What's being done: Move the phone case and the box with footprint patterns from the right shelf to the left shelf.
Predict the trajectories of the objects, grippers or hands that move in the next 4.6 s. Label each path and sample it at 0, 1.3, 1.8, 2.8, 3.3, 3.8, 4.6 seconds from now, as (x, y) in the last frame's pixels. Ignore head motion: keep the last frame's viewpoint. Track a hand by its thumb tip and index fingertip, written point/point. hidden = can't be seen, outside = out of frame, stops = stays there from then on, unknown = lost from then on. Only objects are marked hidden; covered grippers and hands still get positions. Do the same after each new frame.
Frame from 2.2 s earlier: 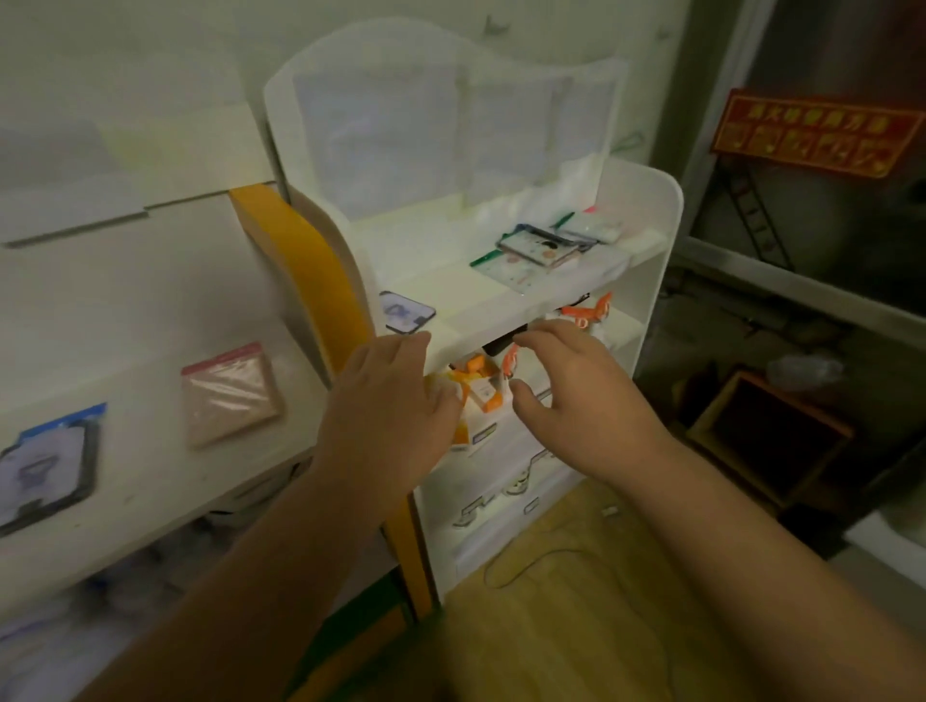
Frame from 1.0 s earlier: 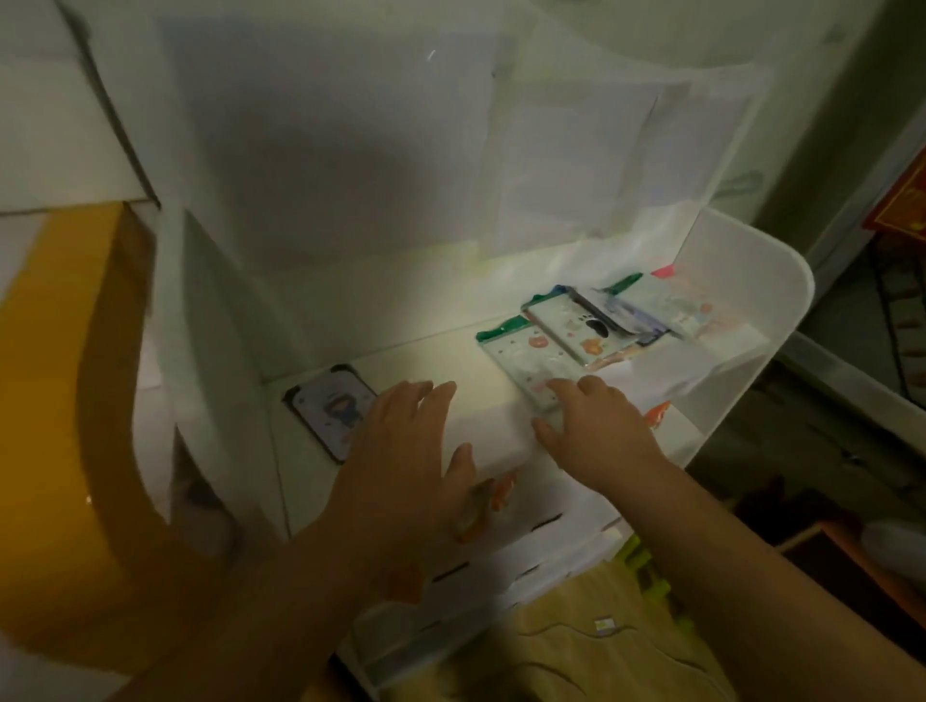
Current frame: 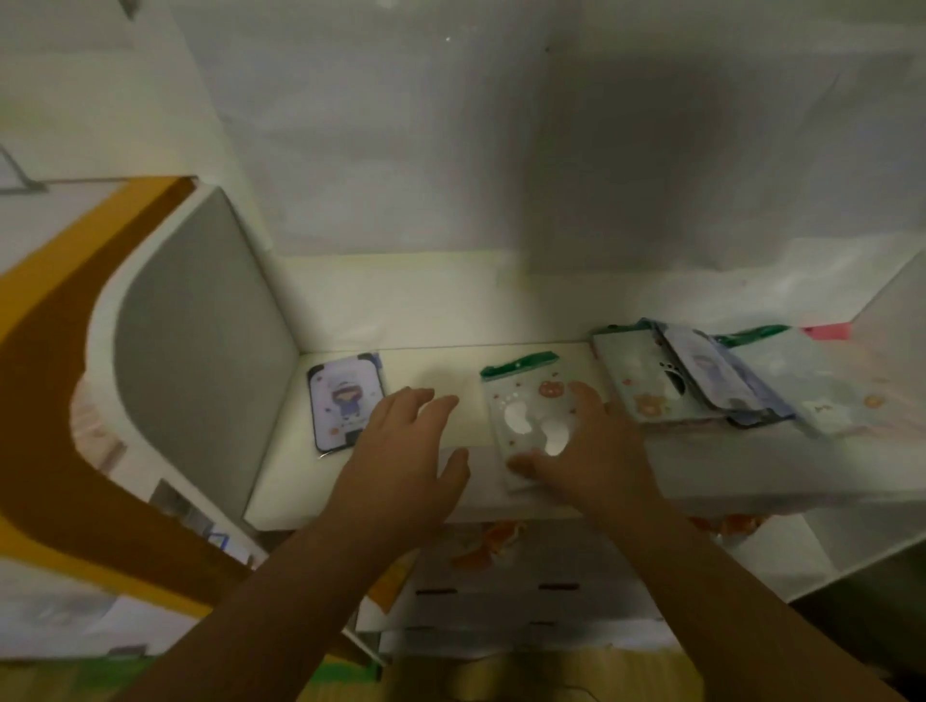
green footprint box with bear print: (530, 417) (512, 382) (542, 395) (421, 467) outside outside outside
purple cartoon phone case: (347, 401) (346, 396) (376, 406) (145, 522) outside hidden outside
left hand: (466, 445)/(454, 384) (402, 435)/(342, 387) (380, 391)/(351, 368) (170, 472)/(179, 444) outside outside outside
right hand: (501, 461)/(567, 382) (526, 391)/(530, 379) (554, 405)/(559, 388) (444, 481)/(447, 456) outside/(26, 691) outside outside

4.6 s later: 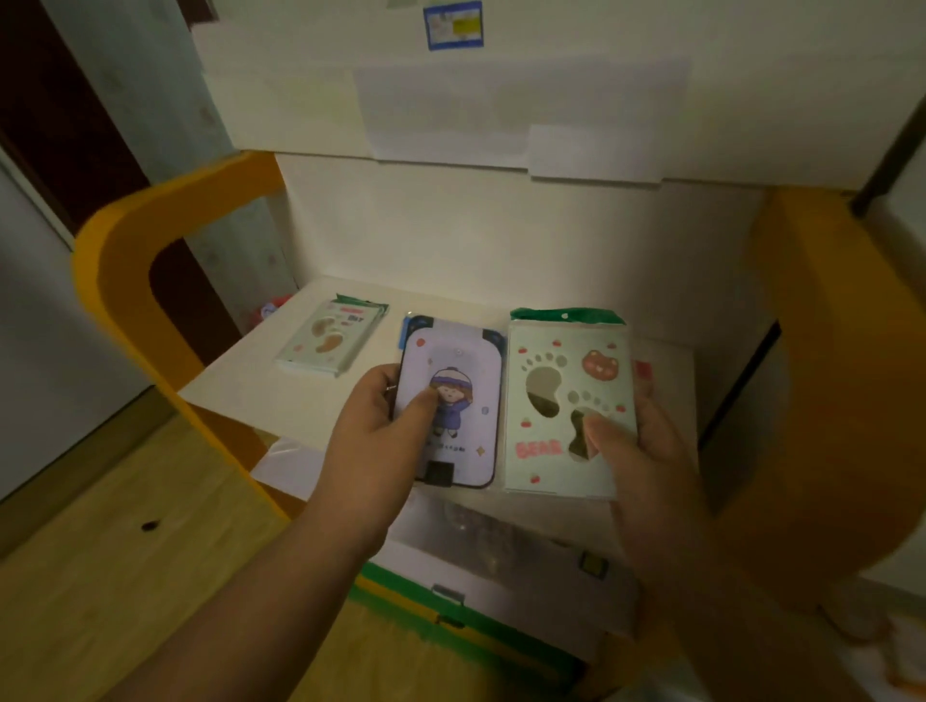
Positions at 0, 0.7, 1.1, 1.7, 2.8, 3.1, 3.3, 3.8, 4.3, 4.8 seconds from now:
green footprint box with bear print: (569, 405) (539, 360) (516, 366) (485, 362) (325, 324) (330, 328) (330, 332) (319, 327) stops
purple cartoon phone case: (450, 401) (426, 336) (428, 355) (433, 365) stops
left hand: (435, 382)/(435, 377) (415, 318)/(407, 298) (423, 340)/(423, 327) (427, 359)/(427, 332) (245, 316)/(256, 282) (258, 320)/(266, 284) (260, 320)/(266, 285) (286, 303)/(304, 279) (378, 307)/(398, 268) (539, 484)/(571, 409)
right hand: (587, 415)/(593, 383) (557, 368)/(562, 350) (535, 374)/(535, 362) (500, 372)/(507, 356) (335, 320)/(355, 313) (336, 332)/(364, 328) (328, 339)/(371, 331) (318, 338)/(360, 301) (471, 346)/(495, 309) (770, 673)/(837, 600)

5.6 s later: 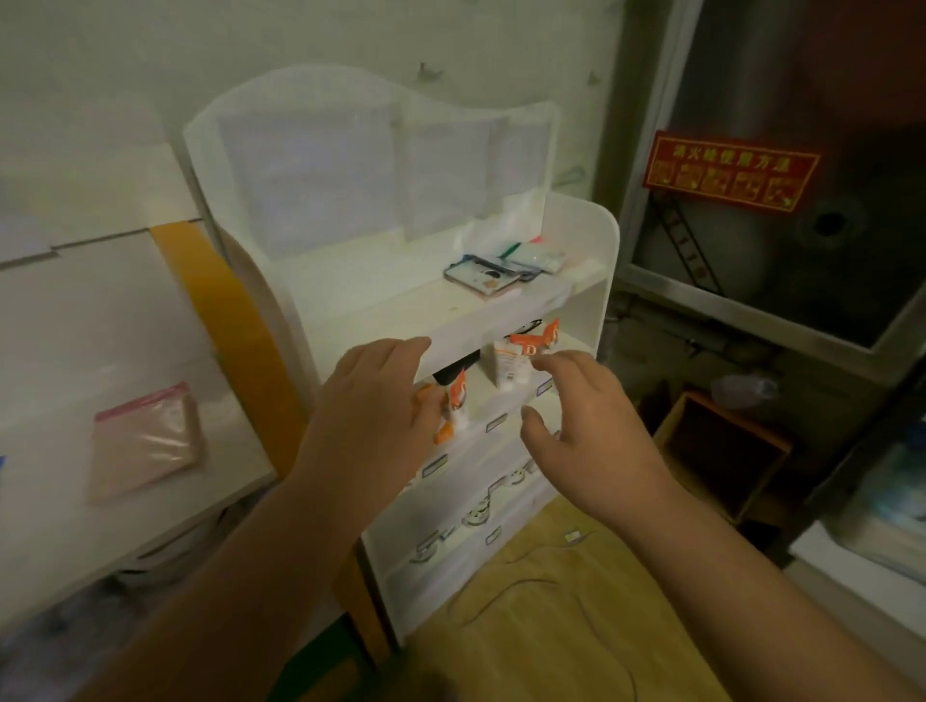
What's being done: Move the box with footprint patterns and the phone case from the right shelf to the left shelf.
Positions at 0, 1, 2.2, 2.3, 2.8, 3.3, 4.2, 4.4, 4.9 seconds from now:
purple cartoon phone case: (492, 268) (492, 268) (500, 263) (501, 262) (518, 245) (536, 241) (515, 246) (502, 247) (470, 278)
green footprint box with heart print: (477, 276) (477, 276) (477, 276) (477, 276) (482, 274) (478, 275) (464, 252) (456, 256) (413, 301)
left hand: (441, 381)/(424, 329) (481, 274)/(470, 254) (500, 260)/(483, 247) (499, 260)/(481, 247) (504, 266)/(470, 267) (507, 265)/(458, 265) (470, 244)/(465, 244) (461, 243)/(455, 246) (414, 293)/(409, 287)
right hand: (524, 407)/(531, 357) (519, 287)/(522, 262) (498, 264)/(505, 260) (498, 262)/(505, 262) (524, 238)/(522, 239) (545, 237)/(542, 235) (526, 242)/(523, 239) (513, 242)/(509, 240) (481, 272)/(477, 271)

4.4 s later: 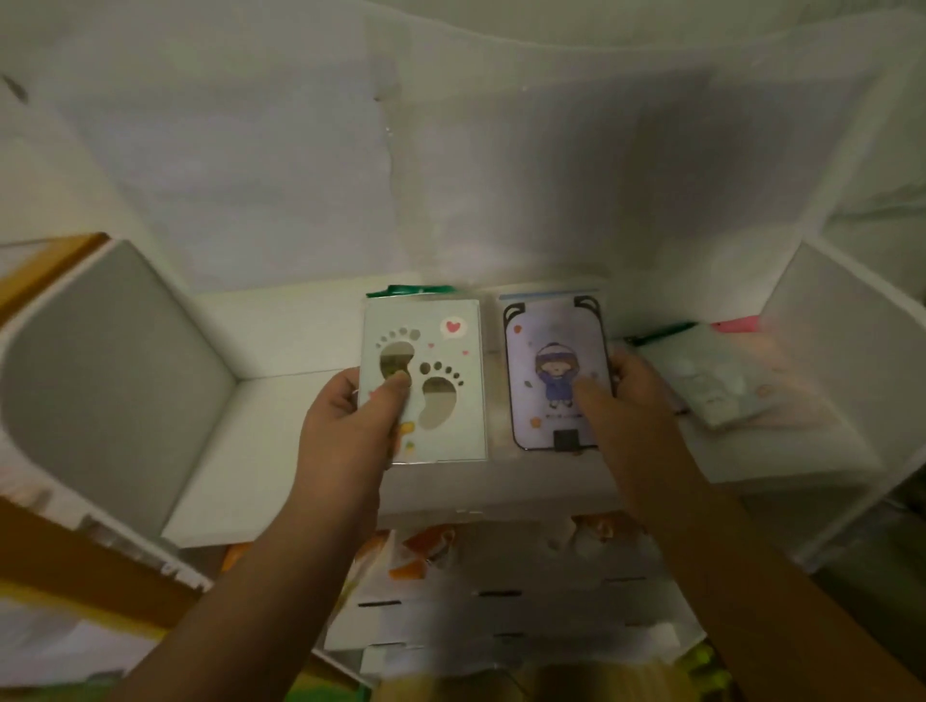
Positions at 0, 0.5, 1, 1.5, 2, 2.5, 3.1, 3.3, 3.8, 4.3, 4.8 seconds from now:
purple cartoon phone case: (557, 372) (334, 482) outside outside outside outside outside outside outside outside outside
green footprint box with heart print: (422, 378) (82, 548) outside outside outside outside outside outside outside outside outside
left hand: (402, 373)/(401, 370) (47, 549)/(53, 528) outside outside outside outside outside outside outside outside outside
right hand: (575, 375)/(580, 363) (350, 483)/(363, 466) outside outside outside outside outside outside outside outside outside

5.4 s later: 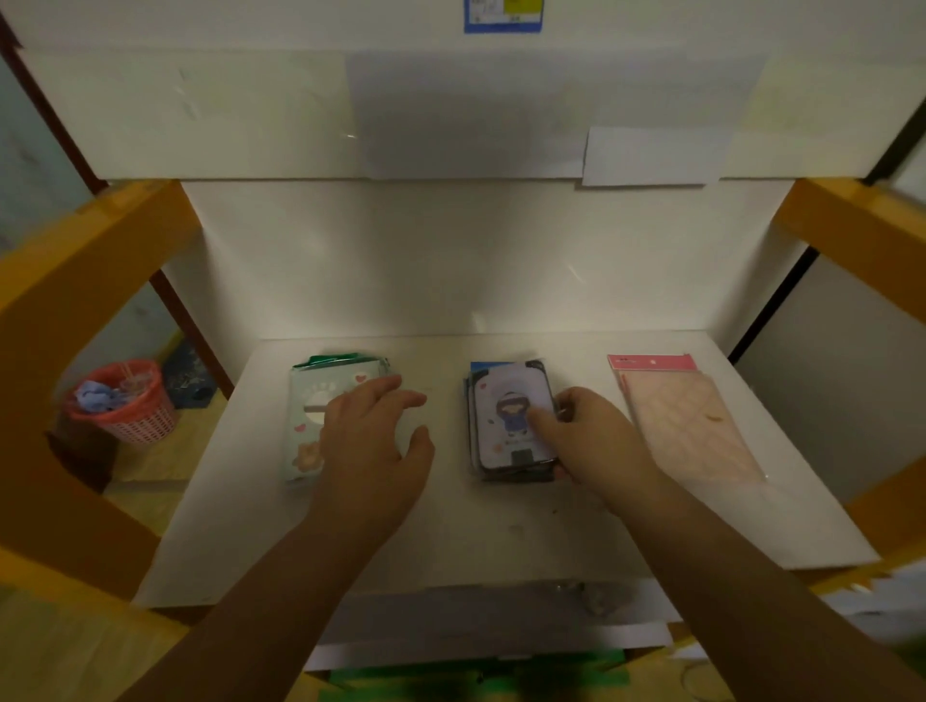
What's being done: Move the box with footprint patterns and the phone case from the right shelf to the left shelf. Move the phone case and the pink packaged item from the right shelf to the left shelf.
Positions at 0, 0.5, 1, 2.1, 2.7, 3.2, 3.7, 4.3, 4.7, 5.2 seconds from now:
left hand: (419, 431)/(420, 397) (435, 429)/(439, 395) (517, 400)/(517, 349) outside outside outside outside outside outside outside
right hand: (530, 404)/(544, 411) (530, 411)/(560, 409) (645, 410)/(652, 385) outside outside outside outside outside outside outside

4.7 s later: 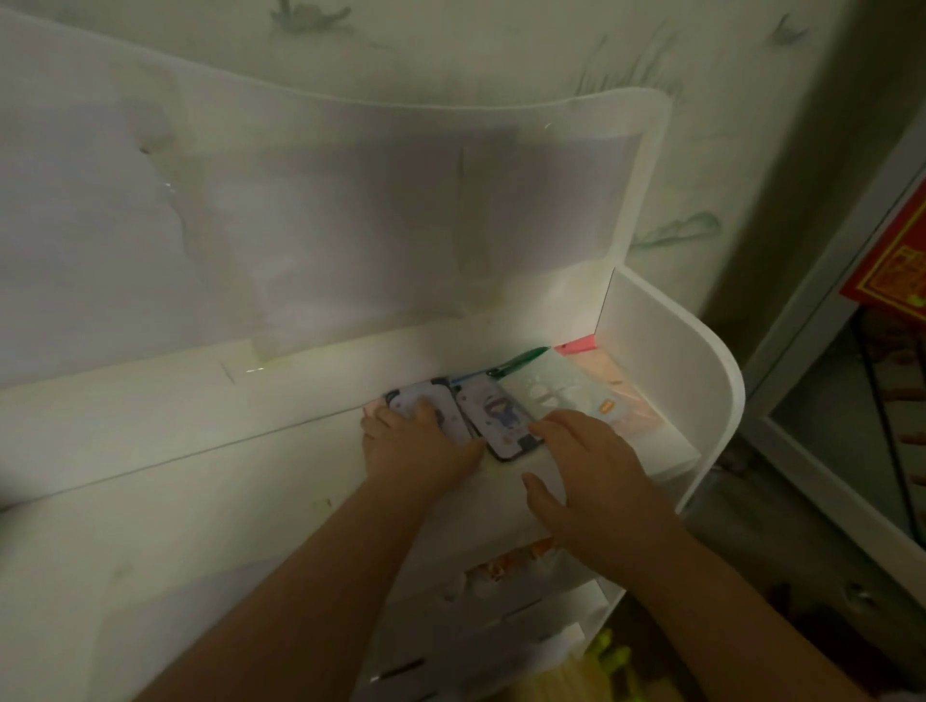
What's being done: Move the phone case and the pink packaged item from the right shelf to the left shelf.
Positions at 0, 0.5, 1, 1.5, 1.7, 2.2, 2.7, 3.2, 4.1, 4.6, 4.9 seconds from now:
purple cartoon phone case: (431, 415) (410, 429) (364, 452) (320, 461) (305, 459) (306, 439) (299, 443) (213, 481) outside hidden hidden
pink quilted packaged item: (385, 441) (385, 441) (385, 441) (409, 437) (409, 439) (422, 412) (458, 395) (379, 432) outside hidden hidden
left hand: (482, 439)/(422, 400) (449, 458)/(397, 379) (375, 440)/(328, 413) (320, 448)/(285, 423) (295, 449)/(268, 425) (300, 430)/(280, 410) (274, 430)/(276, 425) (171, 475)/(177, 461) outside unknown
right hand: (520, 472)/(531, 420) (520, 467)/(524, 418) (485, 481)/(493, 453) (394, 481)/(440, 418) (392, 488)/(444, 407) (414, 449)/(455, 407) (472, 414)/(490, 386) (395, 455)/(413, 436) outside unknown

